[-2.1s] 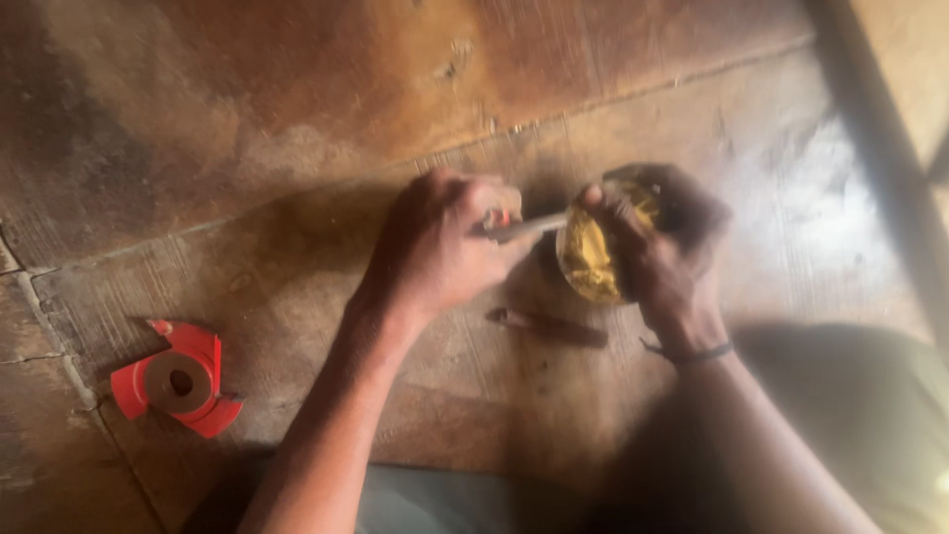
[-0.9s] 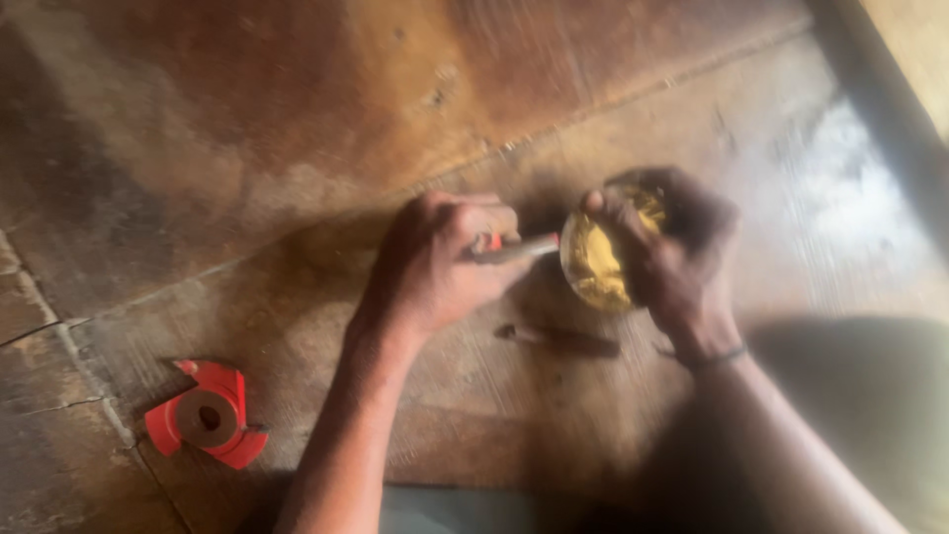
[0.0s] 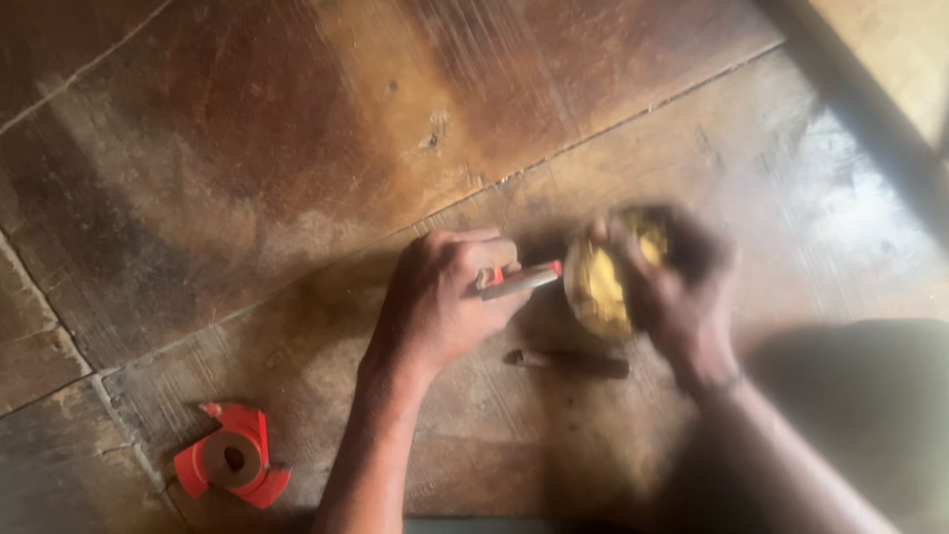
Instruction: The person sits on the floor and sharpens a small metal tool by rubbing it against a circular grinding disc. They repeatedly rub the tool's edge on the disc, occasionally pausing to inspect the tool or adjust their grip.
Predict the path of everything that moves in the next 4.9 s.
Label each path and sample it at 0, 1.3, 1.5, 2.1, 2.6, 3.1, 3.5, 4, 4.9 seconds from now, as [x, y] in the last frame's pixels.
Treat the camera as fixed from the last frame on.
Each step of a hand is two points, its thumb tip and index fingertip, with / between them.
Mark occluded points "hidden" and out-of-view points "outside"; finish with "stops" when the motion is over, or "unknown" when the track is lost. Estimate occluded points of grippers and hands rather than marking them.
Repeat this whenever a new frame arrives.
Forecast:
yellow and silver grinding disc: [623, 273] [622, 255] [621, 260] [619, 236] [620, 236] [620, 239] [624, 272] [624, 280] [616, 247]
left hand: [534, 271]/[499, 287] [542, 271]/[511, 279] [547, 272]/[515, 279] [544, 270]/[509, 278] [545, 272]/[516, 278] [546, 273]/[514, 279] [546, 272]/[508, 280] [539, 274]/[508, 282] [542, 277]/[512, 293]

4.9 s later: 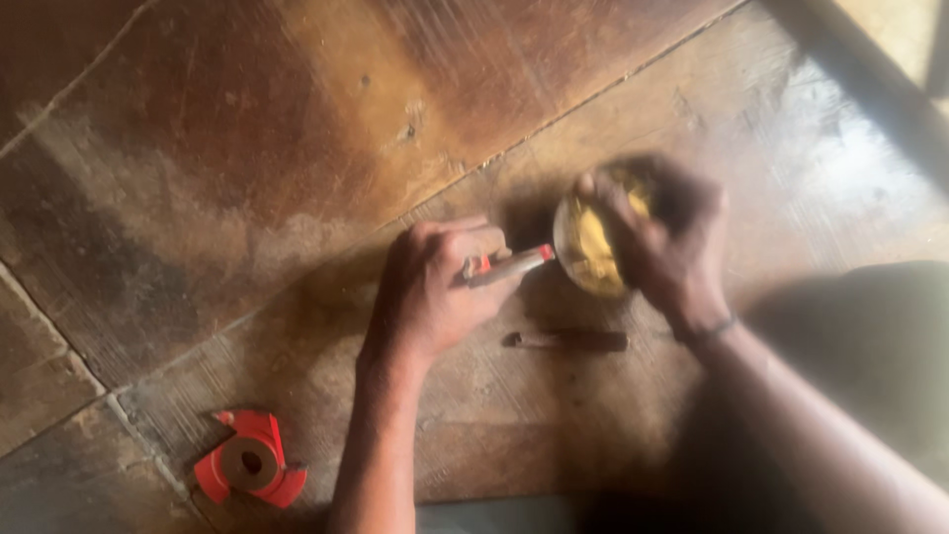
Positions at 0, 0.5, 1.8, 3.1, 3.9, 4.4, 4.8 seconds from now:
yellow and silver grinding disc: [611, 228] [612, 227] [614, 227] [609, 235] [613, 243] [608, 234] [606, 210]
right hand: [592, 197]/[607, 191] [596, 200]/[610, 191] [596, 199]/[612, 185] [599, 199]/[611, 195] [601, 198]/[615, 191] [597, 196]/[609, 185] [614, 182]/[619, 175]

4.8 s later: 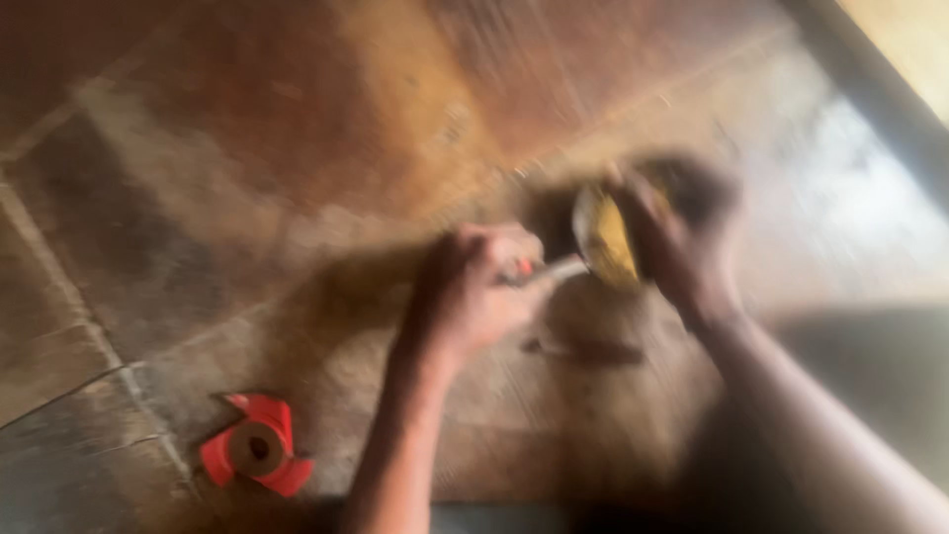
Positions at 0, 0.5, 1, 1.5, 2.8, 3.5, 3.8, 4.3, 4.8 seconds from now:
yellow and silver grinding disc: [623, 227] [796, 166] [644, 289] [621, 255] [622, 231] [627, 228] [627, 227] [633, 250] [639, 259]
red cutter with steel edge: [541, 271] [527, 283] [525, 284] [529, 279] [526, 280] [535, 282] [532, 284] [540, 292] [544, 288]
left hand: [554, 286]/[536, 281] [545, 279]/[524, 273] [536, 279]/[513, 293] [533, 284]/[518, 297] [550, 282]/[526, 297] [553, 284]/[527, 296] [551, 287]/[531, 299] [553, 289]/[533, 293] [561, 283]/[532, 289]
right hand: [634, 201]/[638, 194] [843, 177]/[829, 150] [621, 255]/[643, 219] [604, 246]/[624, 228] [615, 228]/[632, 215] [611, 216]/[637, 194] [610, 217]/[637, 193] [603, 211]/[626, 190] [611, 212]/[633, 196]

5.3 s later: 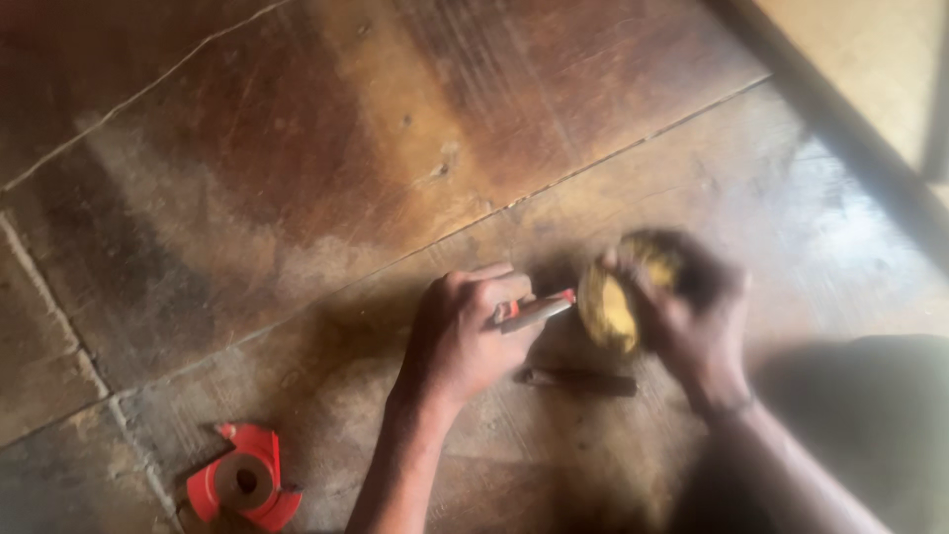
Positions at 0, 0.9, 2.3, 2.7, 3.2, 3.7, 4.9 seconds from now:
yellow and silver grinding disc: [629, 291] [605, 245] [612, 272] [616, 263] [618, 277] [624, 289] [669, 218]
red cutter with steel edge: [534, 310] [523, 301] [518, 300] [529, 302] [528, 309] [531, 309] [540, 373]
left hand: [542, 302]/[517, 312] [542, 301]/[515, 315] [542, 300]/[514, 311] [543, 300]/[522, 307] [526, 297]/[514, 303] [525, 300]/[511, 313] [557, 370]/[533, 368]
right hand: [597, 233]/[621, 211] [598, 242]/[615, 224] [590, 232]/[612, 212] [591, 228]/[608, 214] [582, 232]/[604, 212] [590, 231]/[605, 213] [692, 220]/[709, 192]

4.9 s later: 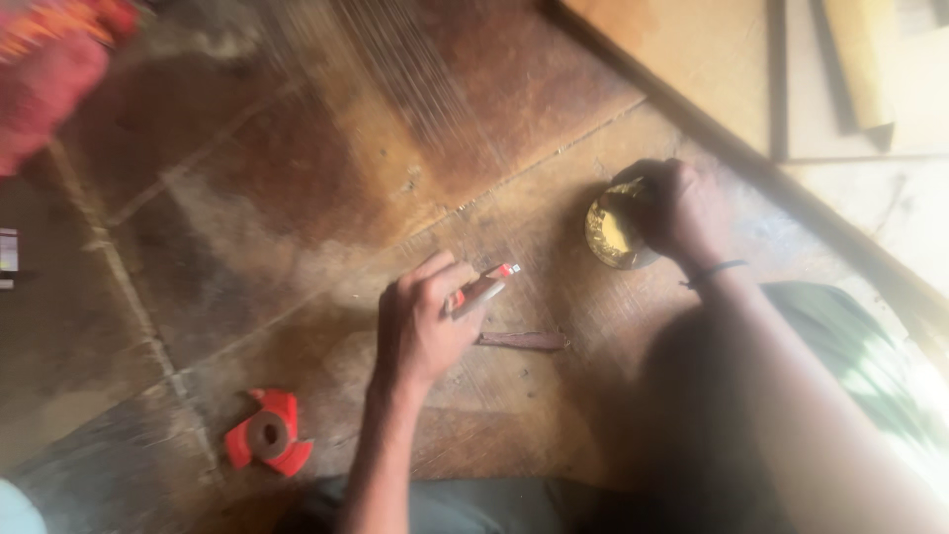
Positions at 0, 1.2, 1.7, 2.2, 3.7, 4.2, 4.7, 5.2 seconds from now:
yellow and silver grinding disc: [626, 220] [655, 205] [655, 205] [655, 205] [655, 205] [661, 206] [685, 214] [672, 220]
red cutter with steel edge: [480, 291] outside outside outside [514, 308] [497, 269] stops
left hand: [492, 288]/[475, 287] outside outside outside [573, 359]/[536, 282] [528, 270]/[503, 255] [513, 270]/[496, 265] [529, 272]/[501, 259]
right hand: [608, 199]/[620, 179] outside [706, 507]/[628, 514] outside [511, 301]/[539, 320] [605, 237]/[642, 155] [627, 235]/[694, 177] [603, 186]/[570, 196]

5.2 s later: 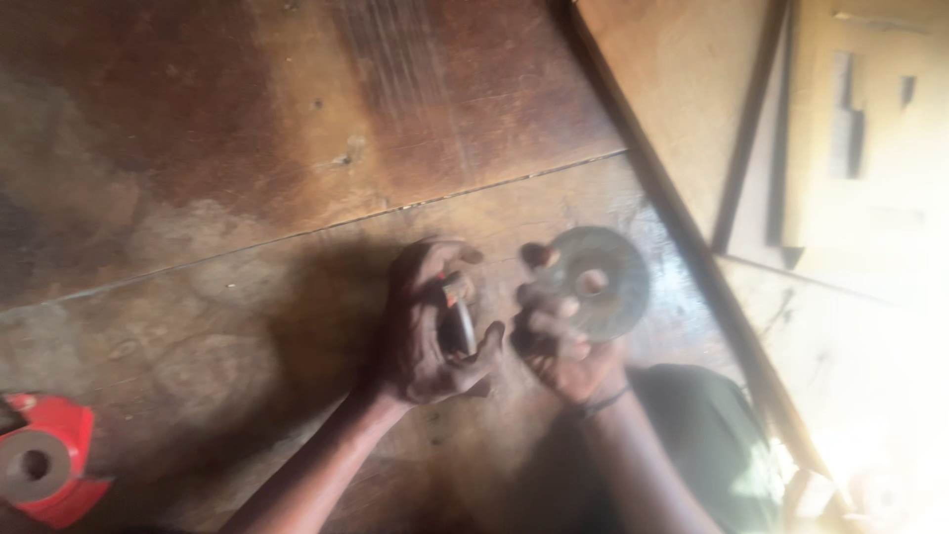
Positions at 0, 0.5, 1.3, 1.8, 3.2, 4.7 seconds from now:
yellow and silver grinding disc: [592, 282] [620, 271] [538, 332] [544, 339] [543, 311] [547, 327]
left hand: [494, 333]/[465, 310] [487, 317]/[471, 308] [522, 381]/[485, 294] [527, 374]/[505, 285] [532, 357]/[512, 280] [514, 403]/[507, 303]
right hand: [592, 261]/[558, 261] [613, 284]/[603, 268] [496, 269]/[502, 246] [504, 249]/[510, 229] [519, 238]/[528, 235] [497, 284]/[521, 258]

